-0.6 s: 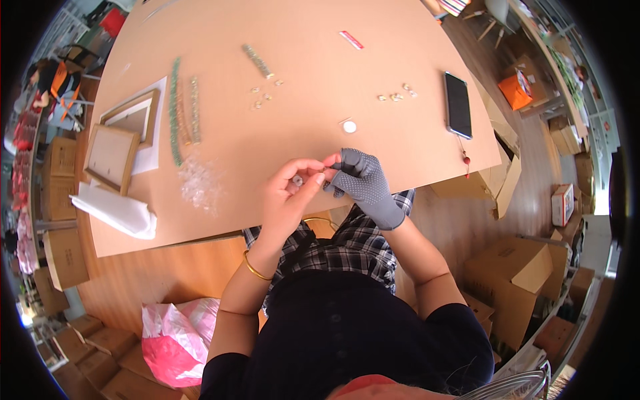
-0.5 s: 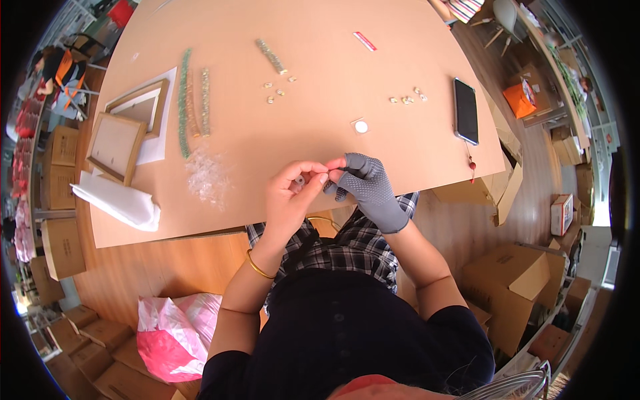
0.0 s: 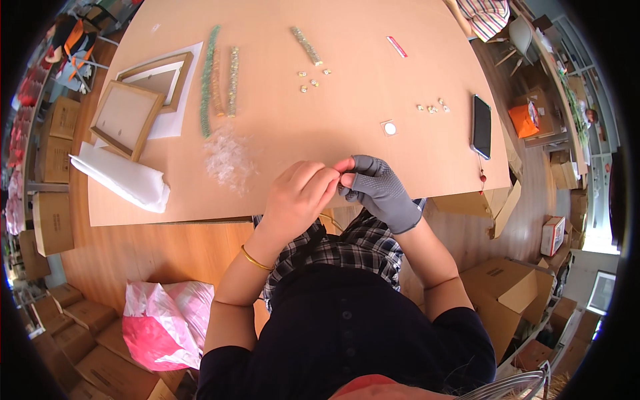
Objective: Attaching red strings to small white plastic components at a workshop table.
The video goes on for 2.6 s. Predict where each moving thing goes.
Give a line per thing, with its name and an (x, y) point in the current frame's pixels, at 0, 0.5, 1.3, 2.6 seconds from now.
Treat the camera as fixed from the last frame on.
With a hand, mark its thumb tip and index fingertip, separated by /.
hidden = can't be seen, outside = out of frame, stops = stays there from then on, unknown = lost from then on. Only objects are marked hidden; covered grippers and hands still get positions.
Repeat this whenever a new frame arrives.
small white plastic component: hidden hidden (308, 172) (336, 184)
small pale component with thin string: hidden (338, 167) (318, 175) hidden
left hand: (330, 178)/(333, 174) (315, 184)/(314, 179) (291, 153)/(319, 149) (355, 183)/(356, 176)
right hand: (345, 176)/(336, 169) (348, 168)/(340, 159) (322, 185)/(318, 167) (369, 188)/(363, 181)

